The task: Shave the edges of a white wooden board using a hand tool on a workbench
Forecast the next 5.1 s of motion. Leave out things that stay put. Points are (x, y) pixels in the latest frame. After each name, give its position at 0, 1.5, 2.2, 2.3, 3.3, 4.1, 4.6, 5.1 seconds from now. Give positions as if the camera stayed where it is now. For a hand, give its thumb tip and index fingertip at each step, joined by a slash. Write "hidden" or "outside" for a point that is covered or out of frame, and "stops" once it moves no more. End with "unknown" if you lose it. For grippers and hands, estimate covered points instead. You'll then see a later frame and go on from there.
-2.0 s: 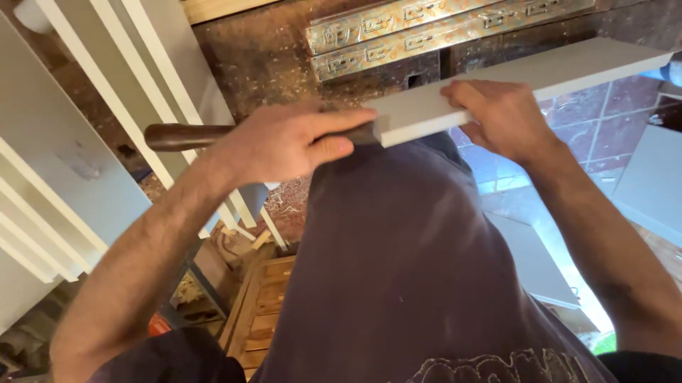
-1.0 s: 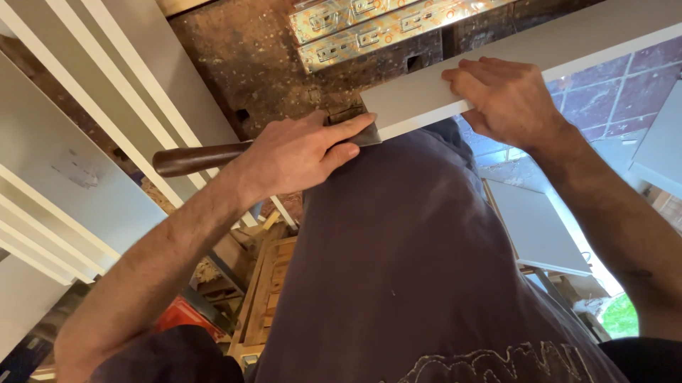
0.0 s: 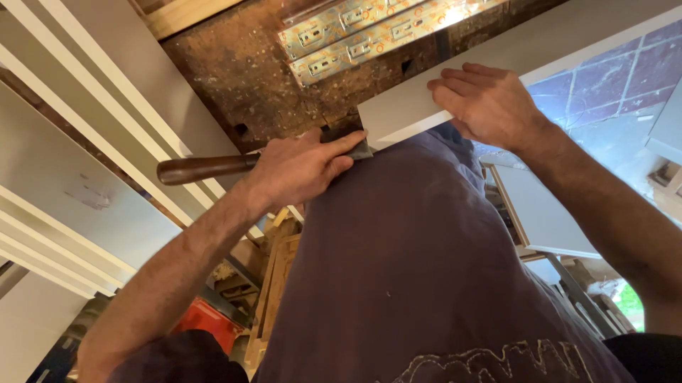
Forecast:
wooden-handled chisel: (266, 161) (324, 131) (328, 149) (342, 137) (393, 146) (612, 48) outside outside
white wooden board: (527, 62) (552, 46) (548, 34) (542, 39) hidden hidden (566, 15) (573, 17)
left hand: (353, 161)/(366, 132) (405, 131)/(419, 108) (428, 110)/(421, 98) (445, 99)/(434, 100) (501, 92)/(469, 86) outside outside outside
right hand: (454, 105)/(433, 89) (510, 78)/(487, 65) (511, 68)/(506, 60) (514, 72)/(508, 62) unknown

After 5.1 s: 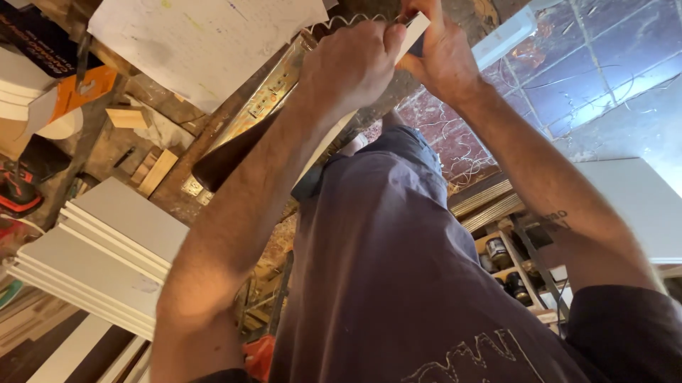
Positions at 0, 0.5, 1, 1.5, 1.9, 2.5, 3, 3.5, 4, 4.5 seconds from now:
wooden-handled chisel: (296, 106) (283, 127) (200, 257) (217, 321) (256, 354) (288, 356) (285, 371) outside outside outside
white wooden board: (360, 101) (366, 88) (336, 112) (336, 112) (326, 116) (257, 169) (157, 242) outside outside outside
left hand: (399, 26)/(380, 61) (361, 44)/(353, 77) (192, 228)/(219, 243) (197, 317)/(216, 286) (240, 342)/(248, 315) (282, 354)/(299, 356) (280, 374)/(291, 366) outside/(312, 377) outside outside
right hand: (391, 61)/(409, 11) (385, 70)/(409, 11) outside (570, 130)/(575, 136) (318, 221)/(283, 194) (190, 305)/(201, 293) (139, 350)/(135, 345) outside outside outside

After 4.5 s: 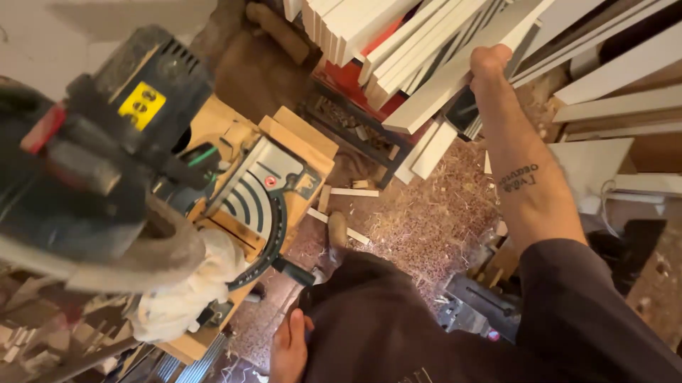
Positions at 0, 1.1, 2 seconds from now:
wooden-handled chisel: (298, 324) (335, 300) outside
left hand: (296, 315)/(310, 330) (343, 287)/(350, 306) outside
right hand: (485, 62)/(497, 56) (467, 117)/(454, 122) outside

